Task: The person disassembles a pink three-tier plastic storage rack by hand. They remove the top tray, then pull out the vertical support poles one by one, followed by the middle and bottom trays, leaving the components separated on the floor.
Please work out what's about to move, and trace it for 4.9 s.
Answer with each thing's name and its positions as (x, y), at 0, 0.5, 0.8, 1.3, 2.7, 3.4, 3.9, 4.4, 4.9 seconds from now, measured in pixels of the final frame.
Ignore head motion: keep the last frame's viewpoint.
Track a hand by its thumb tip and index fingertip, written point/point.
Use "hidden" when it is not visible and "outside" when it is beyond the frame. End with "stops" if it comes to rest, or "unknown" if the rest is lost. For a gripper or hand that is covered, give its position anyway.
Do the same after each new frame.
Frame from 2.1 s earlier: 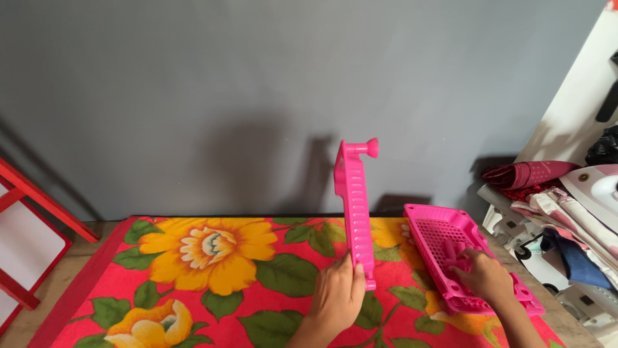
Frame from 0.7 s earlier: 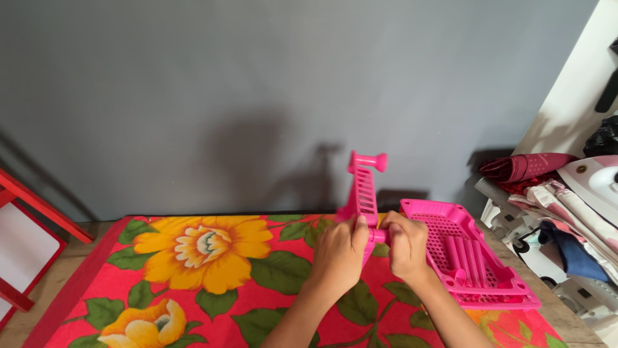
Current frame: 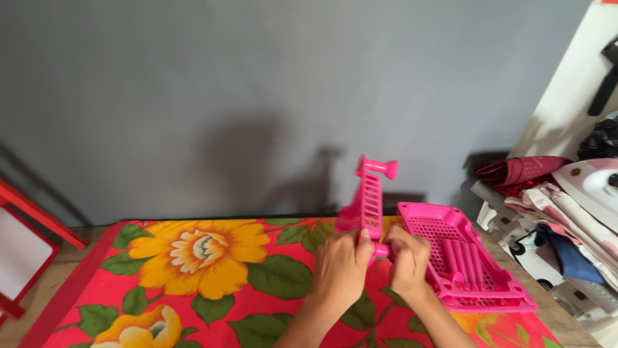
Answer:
pink perforated plastic tray: (365, 209) (361, 206) (370, 212) (374, 213) (358, 210) (356, 207) (355, 208) (351, 211) (359, 227)
pink plastic rack foot: (384, 251) (383, 246) (381, 253) (382, 256) (377, 251) (374, 246) (378, 249) (402, 241) (454, 266)
pink plastic rack foot: (384, 168) (379, 165) (393, 173) (402, 175) (378, 169) (375, 166) (375, 165) (369, 164) (388, 176)
left hand: (367, 230)/(367, 245) (361, 229)/(367, 240) (364, 231)/(367, 246) (364, 232)/(368, 244) (354, 231)/(357, 243) (353, 229)/(357, 241) (349, 229)/(354, 240) (343, 228)/(349, 242) (365, 269)/(360, 264)
right hand: (398, 238)/(389, 244) (395, 232)/(385, 246) (387, 254)/(388, 249) (386, 254)/(388, 252) (384, 240)/(382, 257) (390, 237)/(383, 240) (378, 248)/(383, 247) (398, 243)/(405, 233) (441, 266)/(462, 260)

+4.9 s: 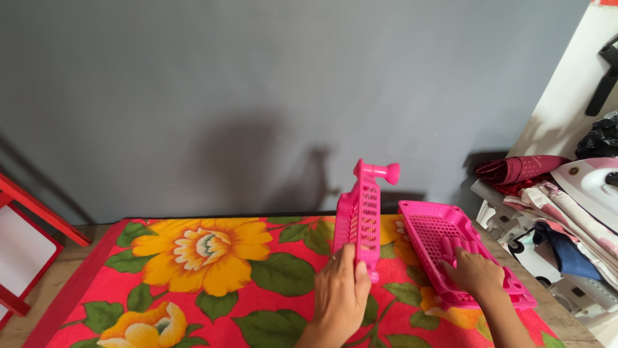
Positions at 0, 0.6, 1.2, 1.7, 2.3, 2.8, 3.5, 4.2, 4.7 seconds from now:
pink perforated plastic tray: (358, 222) (358, 252) (365, 226) (347, 203) (344, 207) (344, 207) (349, 225) (356, 216) (366, 236)
pink plastic rack foot: (386, 172) (381, 225) (379, 245) (380, 247) (373, 249) (371, 251) (391, 241) hidden hidden
pink plastic rack foot: hidden hidden (380, 164) (352, 151) (353, 155) (356, 159) (359, 163) (375, 155) (413, 183)
left hand: (364, 263)/(360, 258) (356, 258)/(355, 254) (355, 228)/(362, 234) (361, 233)/(356, 231) (351, 232)/(347, 234) (348, 236)/(346, 238) (340, 236)/(341, 239) (352, 270)/(346, 259) (364, 313)/(352, 295)
right hand: (437, 261)/(458, 255) (390, 202)/(383, 217) (385, 233)/(382, 240) (385, 231)/(379, 245) (377, 238)/(370, 246) (373, 236)/(367, 245) (403, 232)/(386, 236) (421, 215)/(421, 214) (425, 170)/(408, 178)

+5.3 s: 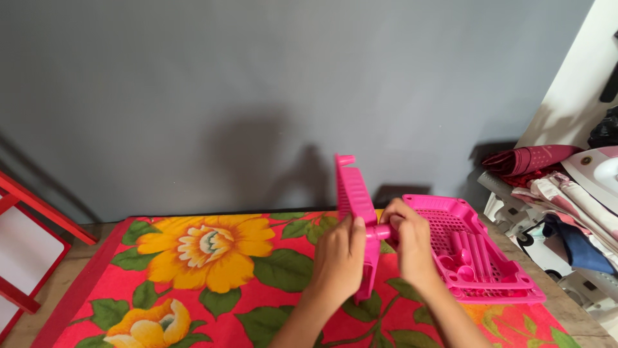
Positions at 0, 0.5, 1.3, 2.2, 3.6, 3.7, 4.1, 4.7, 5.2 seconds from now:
pink perforated plastic tray: (356, 217) (349, 215) (363, 211) (343, 211) (348, 173) (351, 172) (358, 195) (355, 205) (326, 216)
pink plastic rack foot: (385, 232) (380, 240) (375, 261) (371, 255) (438, 247) stops
left hand: (360, 218)/(363, 225) (358, 230)/(361, 240) (351, 240)/(359, 238) (336, 236)/(344, 239) (372, 257)/(359, 245) (369, 262)/(375, 240) (285, 215)/(261, 188) (286, 231)/(284, 218) (363, 247)/(358, 233)
right hand: (397, 214)/(387, 225) (390, 222)/(385, 230) (381, 248)/(385, 251) (377, 259)/(367, 248) (414, 221)/(400, 194) (377, 231)/(387, 202) (406, 225)/(405, 215) (420, 218)/(420, 202) (365, 260)/(366, 241)

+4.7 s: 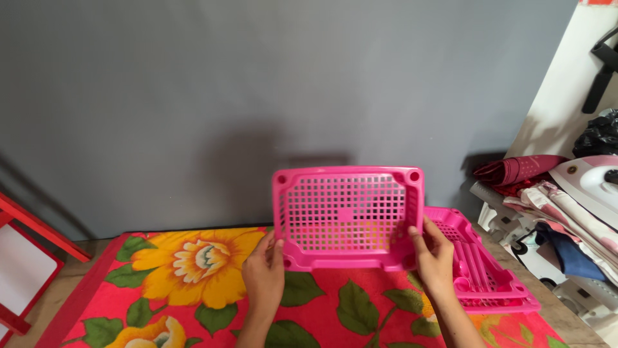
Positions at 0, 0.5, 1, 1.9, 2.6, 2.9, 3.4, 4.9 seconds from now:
pink perforated plastic tray: (347, 217) (317, 230) (330, 237) (323, 224) (302, 198) (306, 197) (309, 198) (320, 198)
pink plastic rack foot: (433, 258) (433, 258) (417, 245) (389, 223) (335, 227) (338, 230) (338, 231) (337, 238)
left hand: (278, 245)/(276, 232) (355, 260)/(350, 245) (301, 230)/(308, 220) (300, 212)/(297, 196) (295, 191)/(288, 175) (299, 197)/(311, 199) (306, 235)/(315, 216) (312, 238)/(321, 223)
right hand: (411, 229)/(412, 212) (357, 273)/(357, 254) (434, 243)/(437, 229) (398, 235)/(395, 214) (347, 244)/(342, 225) (349, 247)/(345, 226) (347, 248)/(344, 228) (343, 244)/(345, 229)

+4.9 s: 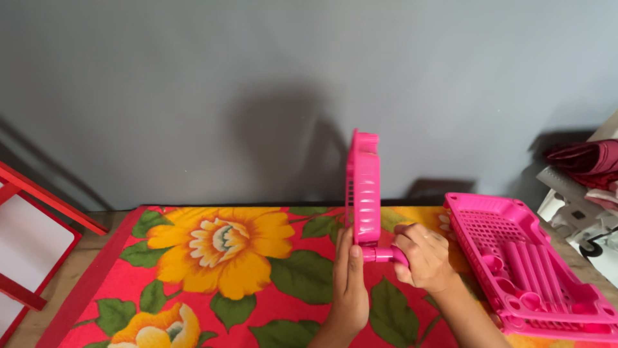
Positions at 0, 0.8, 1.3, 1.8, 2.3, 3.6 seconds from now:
pink perforated plastic tray: (363, 193) (353, 198) (358, 199) (361, 198) (360, 204) (352, 211)
pink plastic rack foot: (391, 255) (375, 260) (379, 261) (387, 266) (381, 272) (377, 278)
left hand: (352, 246)/(362, 225) (342, 251)/(359, 231) (349, 252)/(361, 234) (354, 256)/(362, 233) (354, 263)/(363, 240) (351, 269)/(359, 241)
right hand: (393, 258)/(395, 236) (382, 251)/(381, 246) (390, 240)/(386, 247) (382, 278)/(386, 248) (391, 258)/(388, 257) (383, 260)/(385, 268)

